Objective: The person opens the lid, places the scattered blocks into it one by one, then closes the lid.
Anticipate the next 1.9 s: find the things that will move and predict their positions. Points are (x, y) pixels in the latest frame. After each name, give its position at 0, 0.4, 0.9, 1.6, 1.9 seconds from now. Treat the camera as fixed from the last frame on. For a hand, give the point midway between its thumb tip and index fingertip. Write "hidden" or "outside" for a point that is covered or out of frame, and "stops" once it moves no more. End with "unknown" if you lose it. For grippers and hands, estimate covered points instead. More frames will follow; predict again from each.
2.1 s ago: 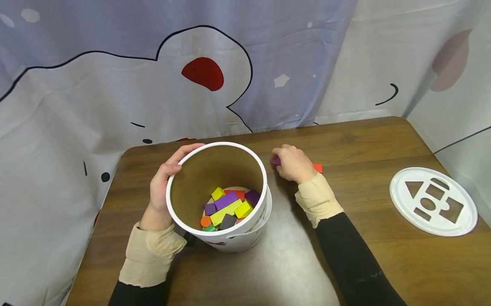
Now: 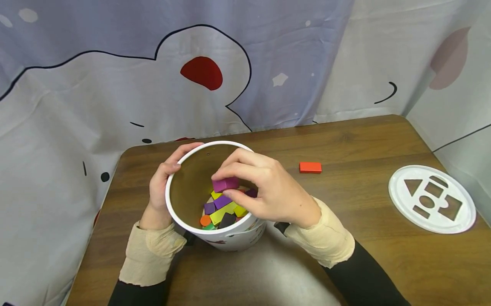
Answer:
magenta wooden block: (226, 184) (222, 194) (225, 207) hidden hidden
right hand: (217, 185) (213, 194) (209, 194) (226, 180) (244, 165)

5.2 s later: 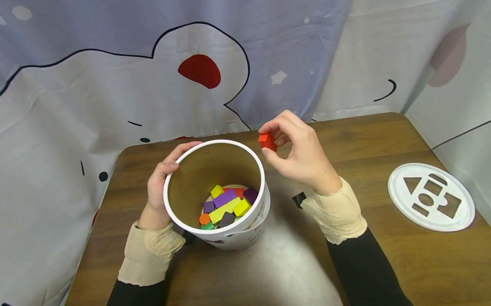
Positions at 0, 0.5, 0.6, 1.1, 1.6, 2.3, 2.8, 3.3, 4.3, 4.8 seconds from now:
red rectangular block: (267, 142) (259, 155) (257, 159) (234, 186) (221, 197) (219, 195) (211, 227) stops
right hand: (260, 142) (250, 151) (245, 155) (218, 184) (212, 197) (213, 197) (207, 196) (209, 196) (226, 182) (260, 172)

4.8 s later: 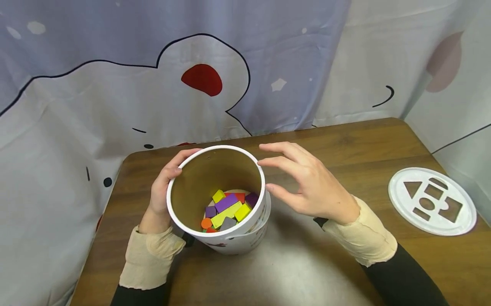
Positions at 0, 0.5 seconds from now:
right hand: (260, 175) (307, 184)

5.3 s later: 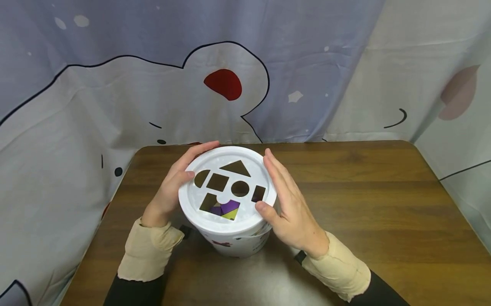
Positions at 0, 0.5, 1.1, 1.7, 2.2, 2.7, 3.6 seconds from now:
left hand: (204, 160) (199, 166) (205, 179) (204, 176) (197, 171) (198, 171) (196, 167)

